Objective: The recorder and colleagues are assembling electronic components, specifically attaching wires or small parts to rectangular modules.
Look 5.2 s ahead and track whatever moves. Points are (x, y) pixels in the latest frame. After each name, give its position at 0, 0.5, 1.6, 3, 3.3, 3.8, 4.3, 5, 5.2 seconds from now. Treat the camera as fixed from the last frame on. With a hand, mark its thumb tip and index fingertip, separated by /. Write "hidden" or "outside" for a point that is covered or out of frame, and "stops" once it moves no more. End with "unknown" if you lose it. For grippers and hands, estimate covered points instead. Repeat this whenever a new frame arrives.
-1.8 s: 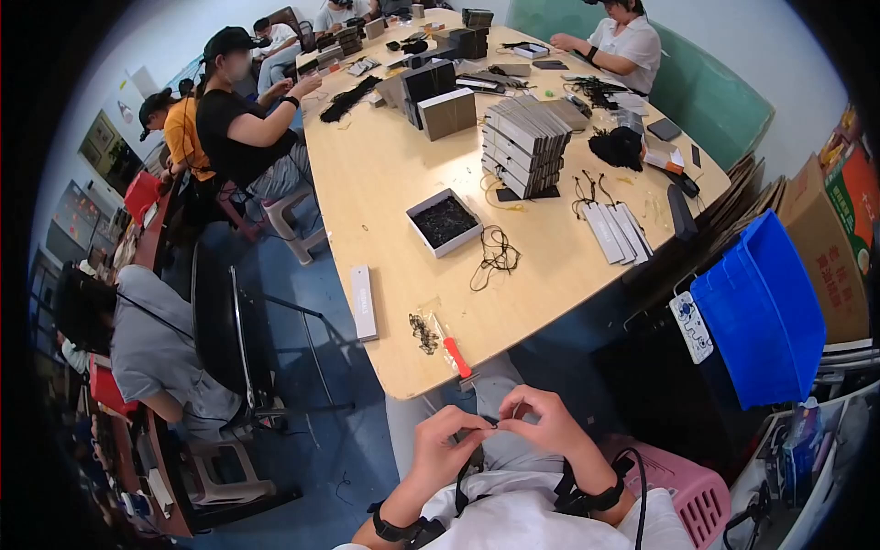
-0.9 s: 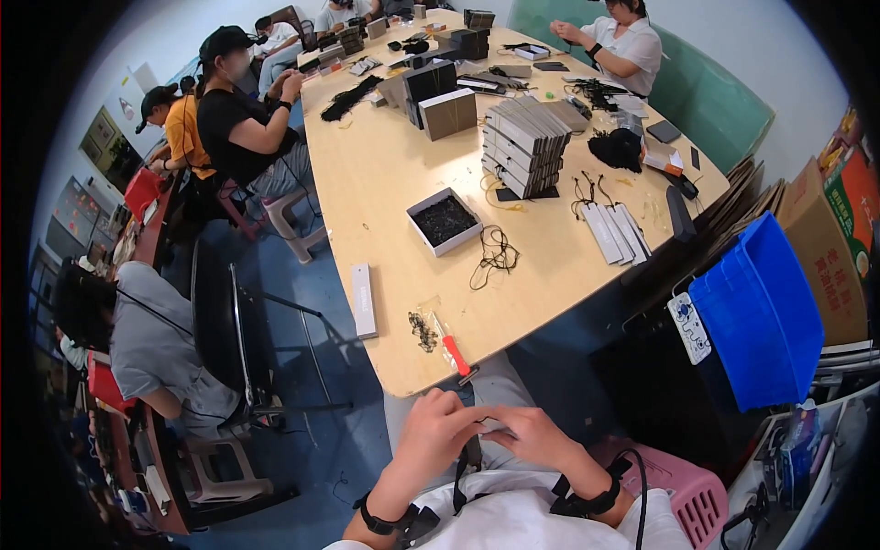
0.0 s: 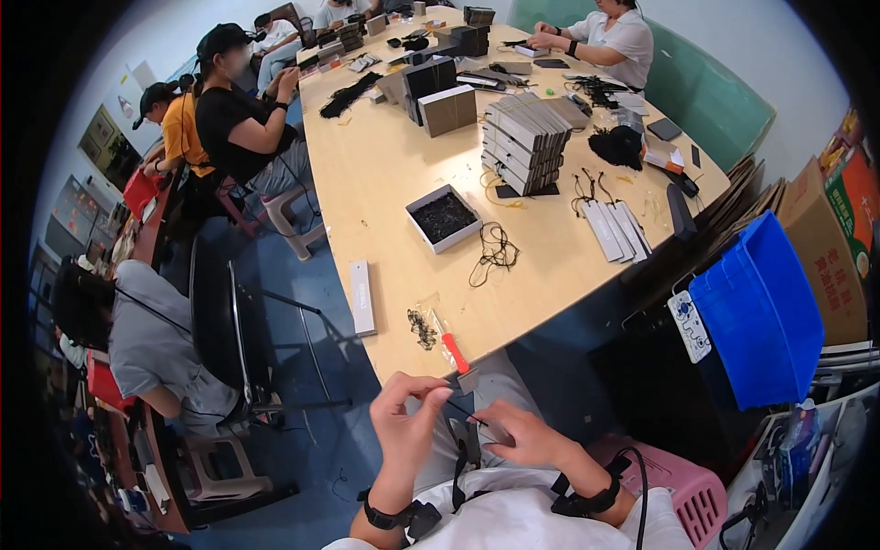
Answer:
gray rectangular tag: (498, 430) (505, 399) (600, 229) (610, 232) stops
black cord loop: (461, 410) (428, 379) (576, 199) hidden hidden hidden hidden hidden hidden
black cord loop: (483, 265) (483, 265) (483, 265) (481, 264) (487, 247) (547, 269) (496, 300) (482, 305) (483, 306)
left hand: (449, 390)/(442, 385) (387, 358)/(382, 355) (427, 358)/(426, 353) (410, 332)/(407, 314) (410, 332)/(408, 315) (413, 333)/(408, 322) (404, 335)/(399, 322) (413, 336)/(405, 332) (414, 337)/(407, 337)
right hand: (488, 445)/(472, 413) (513, 414)/(516, 385) (609, 240)/(609, 227) (508, 261)/(499, 252) (509, 235)/(510, 230) (574, 266)/(574, 254) (505, 295)/(507, 289) (485, 311)/(489, 306) (484, 310)/(488, 306)

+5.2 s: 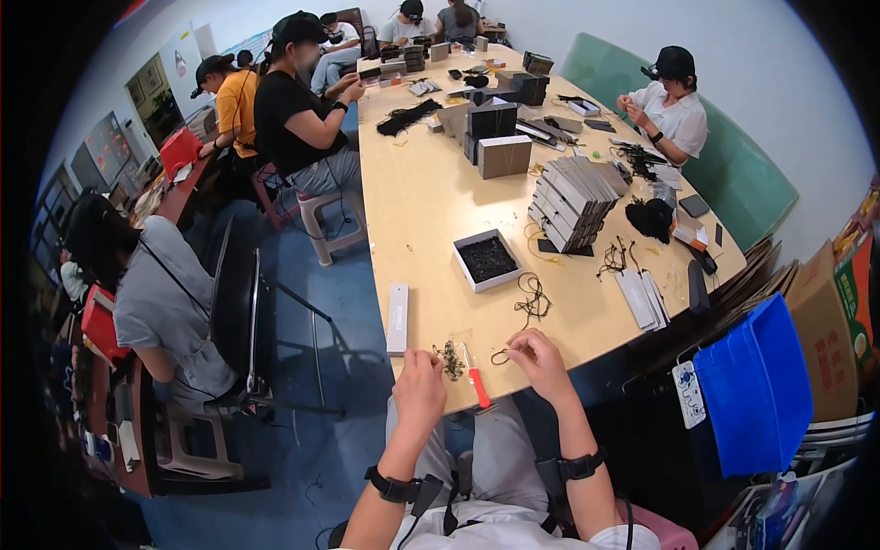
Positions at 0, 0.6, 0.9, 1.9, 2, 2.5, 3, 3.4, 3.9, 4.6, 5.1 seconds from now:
black cord loop: (512, 349) (512, 380) (507, 395) (488, 399) (486, 372) (485, 363) (505, 413) (500, 435) (498, 434) (497, 440) (502, 445)
left hand: (439, 366)/(432, 365) (466, 394)/(460, 388) (475, 409)/(463, 396) (456, 393)/(453, 395) (425, 377)/(424, 379) (403, 386)/(403, 389) (506, 439)/(507, 437) (489, 429)/(490, 430) (490, 443)/(492, 438) (496, 443)/(494, 446) (498, 445)/(502, 449)
right hand: (510, 353)/(514, 349) (501, 399)/(500, 381) (503, 409)/(506, 391) (511, 396)/(509, 385) (531, 368)/(529, 363) (550, 336)/(553, 337) (519, 400)/(522, 392) (511, 437)/(517, 430) (500, 444)/(506, 437) (494, 452)/(503, 439) (502, 448)/(506, 442)

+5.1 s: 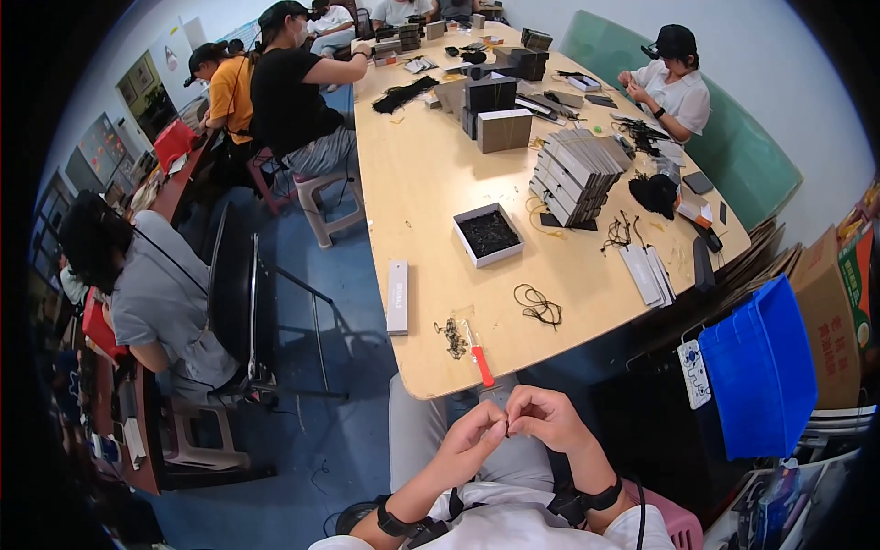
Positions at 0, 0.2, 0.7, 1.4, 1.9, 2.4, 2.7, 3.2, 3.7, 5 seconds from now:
black cord loop: (507, 426) (508, 426) (508, 424) (507, 417) (507, 408) (510, 409) (504, 405) (515, 423) (505, 426) (496, 410)
left hand: (503, 426)/(507, 430) (504, 426)/(508, 431) (503, 425)/(507, 431) (501, 418)/(500, 416) (499, 417)/(502, 407) (501, 418)/(501, 416) (492, 411)/(501, 408) (511, 428)/(512, 424) (500, 423)/(501, 425) (495, 410)/(494, 406)
right hand: (507, 428)/(511, 422) (510, 428)/(512, 420) (510, 428)/(511, 420) (514, 418)/(518, 413) (513, 413)/(518, 409) (522, 406)/(527, 403) (516, 413)/(520, 410) (519, 418)/(522, 413) (512, 418)/(510, 415) (512, 413)/(515, 408)

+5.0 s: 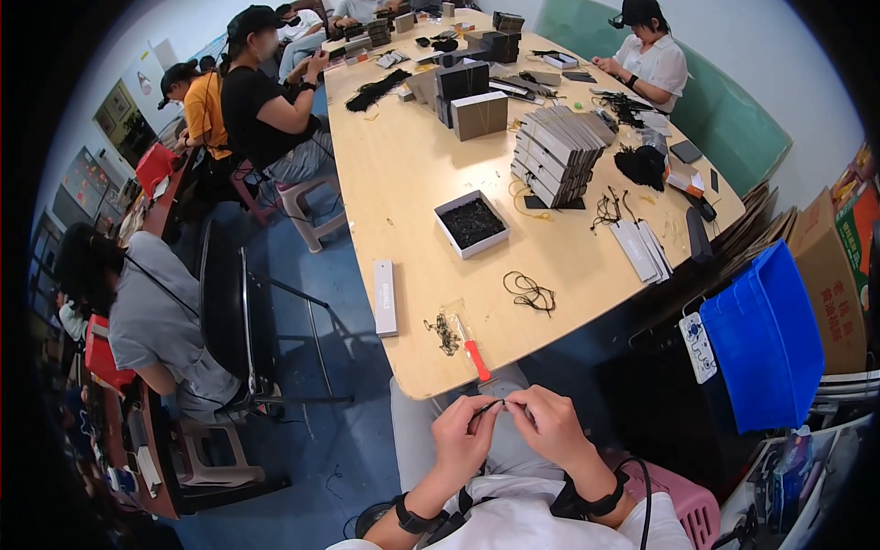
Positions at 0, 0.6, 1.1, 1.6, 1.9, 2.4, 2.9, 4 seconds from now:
black cord loop: (495, 404) (500, 405) (500, 405) (503, 408) (508, 409) (508, 411) (507, 412) (512, 418)
left hand: (494, 405)/(492, 400) (496, 405)/(499, 404) (497, 405)/(500, 405) (498, 407)/(500, 404) (501, 410)/(502, 411) stops
right hand: (512, 407)/(514, 401) (515, 405)/(516, 402) (518, 409)/(512, 400) (519, 411)/(517, 404) (519, 409)/(520, 405) (516, 412)/(513, 402) (519, 413)/(518, 407) (507, 424)/(506, 406)

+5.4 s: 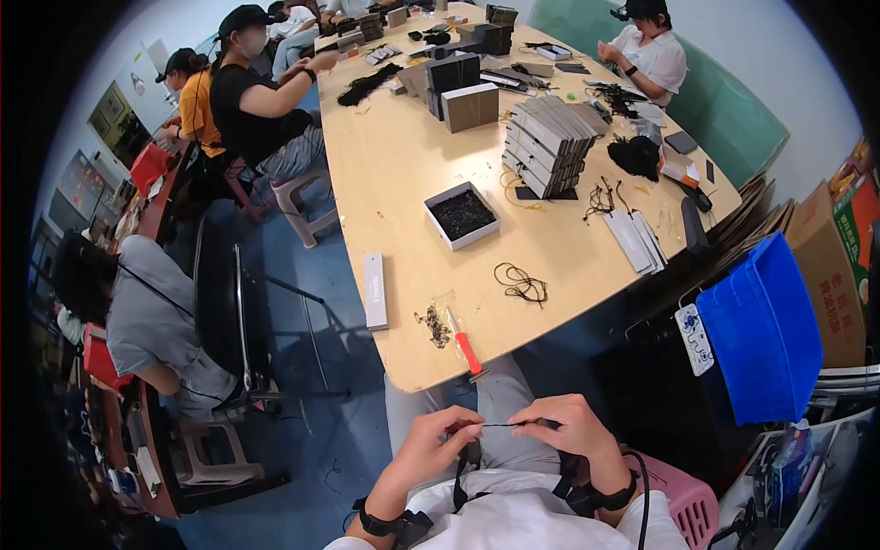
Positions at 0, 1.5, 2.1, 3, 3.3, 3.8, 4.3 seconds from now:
black cord loop: (499, 425) (467, 420) (464, 426) (469, 421) (499, 402) (507, 392) (505, 399)
left hand: (479, 431)/(483, 424) (413, 413)/(414, 393) (404, 427)/(397, 422) (413, 419)/(411, 404) (455, 400)/(457, 390) (470, 388)/(471, 377) (470, 390)/(474, 380)
right hand: (519, 430)/(515, 420) (514, 420)/(513, 418) (515, 427)/(516, 424) (521, 422)/(520, 420) (545, 394)/(545, 397) (539, 391)/(539, 389) (532, 405)/(528, 402)

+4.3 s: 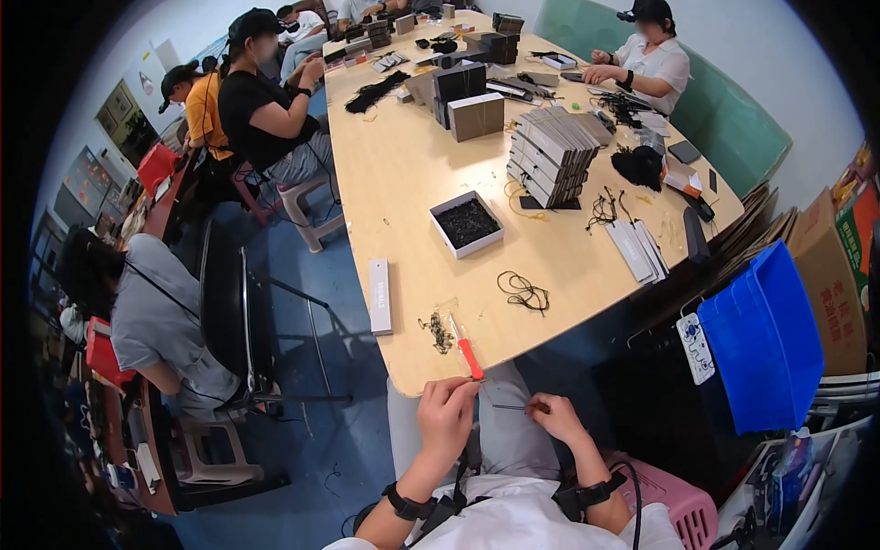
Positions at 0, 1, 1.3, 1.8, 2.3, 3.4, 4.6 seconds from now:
black cord loop: (506, 406) (505, 410) (506, 411) (509, 412) (507, 433) (496, 439) (470, 420)
gray rectangular tag: hidden hidden hidden hidden (531, 431) (531, 437) (513, 437)
left hand: (471, 395)/(476, 386) (490, 415)/(488, 411) (494, 413)/(489, 410) (492, 414)/(488, 412) (504, 449)/(500, 446) (508, 442)/(512, 436) (432, 402)/(434, 400)
right hand: (533, 412)/(529, 409) (520, 414)/(519, 415) (519, 414)/(519, 415) (528, 413)/(524, 412) (519, 437)/(515, 430) (513, 437)/(513, 427) (502, 450)/(484, 421)

